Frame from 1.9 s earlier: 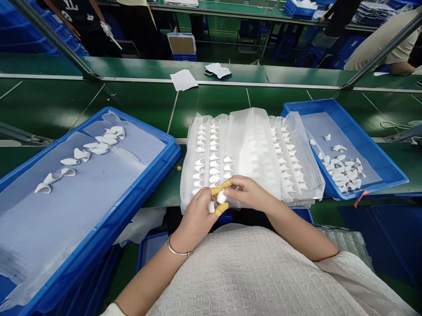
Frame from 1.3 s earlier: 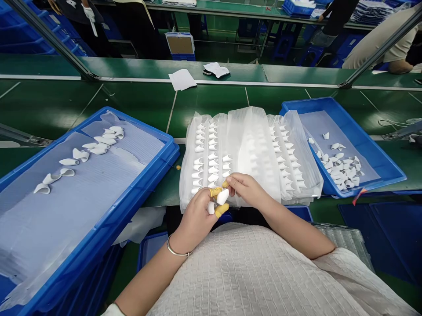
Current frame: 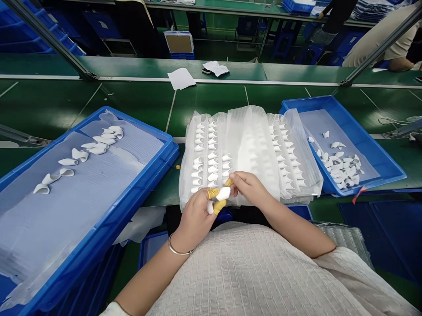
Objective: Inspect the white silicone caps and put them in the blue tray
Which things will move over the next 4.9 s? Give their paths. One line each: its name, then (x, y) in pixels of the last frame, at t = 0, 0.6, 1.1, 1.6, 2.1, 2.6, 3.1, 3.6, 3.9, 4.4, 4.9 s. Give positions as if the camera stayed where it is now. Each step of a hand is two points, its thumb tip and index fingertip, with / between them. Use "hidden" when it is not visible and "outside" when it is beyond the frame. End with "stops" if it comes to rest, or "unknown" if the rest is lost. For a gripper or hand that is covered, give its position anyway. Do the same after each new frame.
right hand: (229, 173)/(231, 189) (226, 197)/(222, 188) (219, 191)/(228, 197) (227, 187)/(231, 195) (225, 196)/(224, 184) (230, 176)/(229, 192) (226, 199)/(224, 189) (227, 199)/(224, 190) (226, 189)/(231, 197) (225, 202)/(223, 189) (225, 200)/(226, 192)

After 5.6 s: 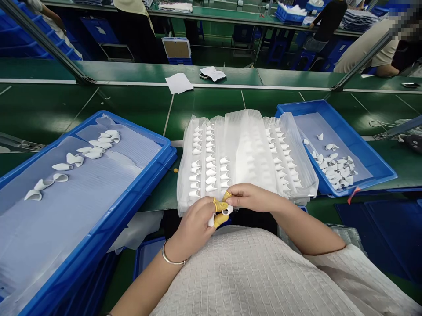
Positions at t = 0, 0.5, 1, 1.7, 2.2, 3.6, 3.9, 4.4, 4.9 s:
white silicone cap: (227, 210) (221, 148) stops
white silicone cap: (211, 221) (197, 211) (198, 204) (217, 195) stops
left hand: (223, 215)/(223, 214) (196, 197)/(207, 198) (184, 185)/(209, 190) (219, 203)/(213, 195) (221, 208)/(218, 198) (218, 206)/(211, 210) (218, 204)/(211, 200) stops
right hand: (226, 203)/(232, 208) (227, 144)/(228, 150) (226, 149)/(225, 149) (213, 194)/(224, 196) (224, 175)/(229, 189) (225, 182)/(225, 196) (221, 199)/(221, 192) (219, 196)/(224, 199) (220, 194)/(226, 200)

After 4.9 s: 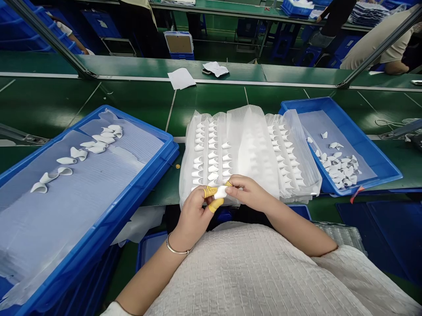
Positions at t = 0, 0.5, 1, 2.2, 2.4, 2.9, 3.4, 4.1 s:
right hand: (223, 189)/(228, 196) (224, 200)/(221, 185) (224, 198)/(222, 190) (221, 201)/(224, 195) (221, 202)/(225, 198) (223, 199)/(226, 196) (223, 195)/(229, 191) (225, 188)/(231, 192)

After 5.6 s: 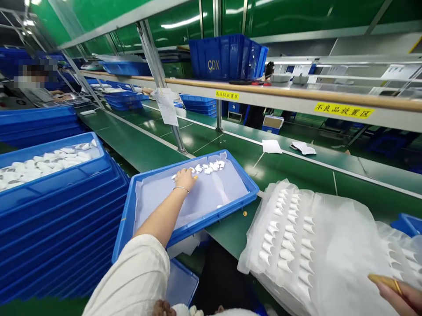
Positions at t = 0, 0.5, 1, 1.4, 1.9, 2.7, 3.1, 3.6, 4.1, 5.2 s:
white silicone cap: hidden hidden (199, 188) (336, 285) (355, 293) (360, 308) (363, 302) (368, 307) (362, 299) (368, 307)
white silicone cap: hidden hidden (194, 178) (335, 305) hidden hidden hidden hidden hidden hidden
left hand: (198, 176)/(194, 170) (180, 177)/(176, 175) (200, 176)/(205, 178) (312, 267)/(304, 250) (317, 298)/(309, 278) (318, 308)/(313, 291) (315, 298)/(307, 283) (317, 299)/(311, 292) (313, 293)/(306, 280) (327, 312)/(311, 286)

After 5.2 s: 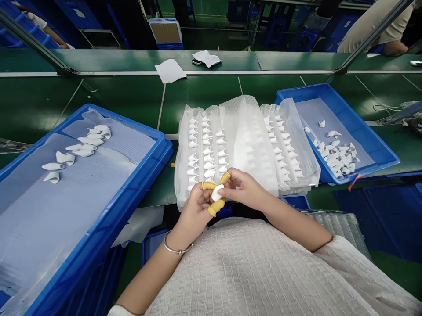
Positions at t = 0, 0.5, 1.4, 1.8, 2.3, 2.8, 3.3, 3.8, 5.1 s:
white silicone cap: (218, 192) (210, 192) (219, 187) (218, 188) (221, 193) (215, 192) (216, 191) (213, 194) (174, 204)
left hand: (223, 201)/(214, 191) (221, 199)/(209, 196) (222, 199)/(219, 185) (223, 200)/(219, 189) (225, 201)/(220, 192) (222, 201)/(214, 194) (222, 201)/(215, 189) (221, 204)/(213, 194) (185, 210)/(178, 206)
right hand: (217, 192)/(224, 190) (219, 183)/(224, 192) (223, 188)/(225, 189) (224, 188)/(226, 189) (218, 185)/(229, 194) (223, 191)/(223, 189) (223, 191)/(223, 190) (220, 194)/(221, 193) (165, 201)/(179, 201)

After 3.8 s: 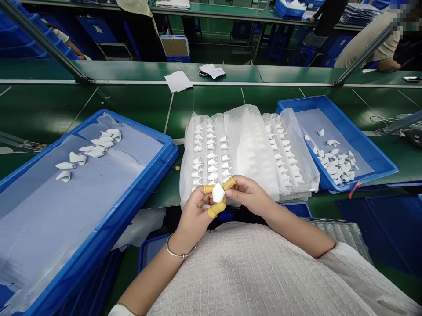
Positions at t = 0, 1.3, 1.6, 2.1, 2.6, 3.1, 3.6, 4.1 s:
white silicone cap: (218, 193) (181, 203) (183, 202) (194, 199) (209, 194) (217, 191) stops
left hand: (225, 203)/(218, 194) (190, 209)/(184, 206) (192, 209)/(186, 206) (201, 207)/(198, 200) (213, 203)/(210, 193) (218, 200)/(216, 188) (216, 199)/(212, 194) (214, 199)/(211, 196)
right hand: (225, 193)/(226, 193) (173, 198)/(186, 199) (179, 202)/(187, 199) (202, 200)/(201, 198) (214, 195)/(215, 193) (219, 192)/(219, 189) (221, 195)/(219, 186) (221, 197)/(216, 184)

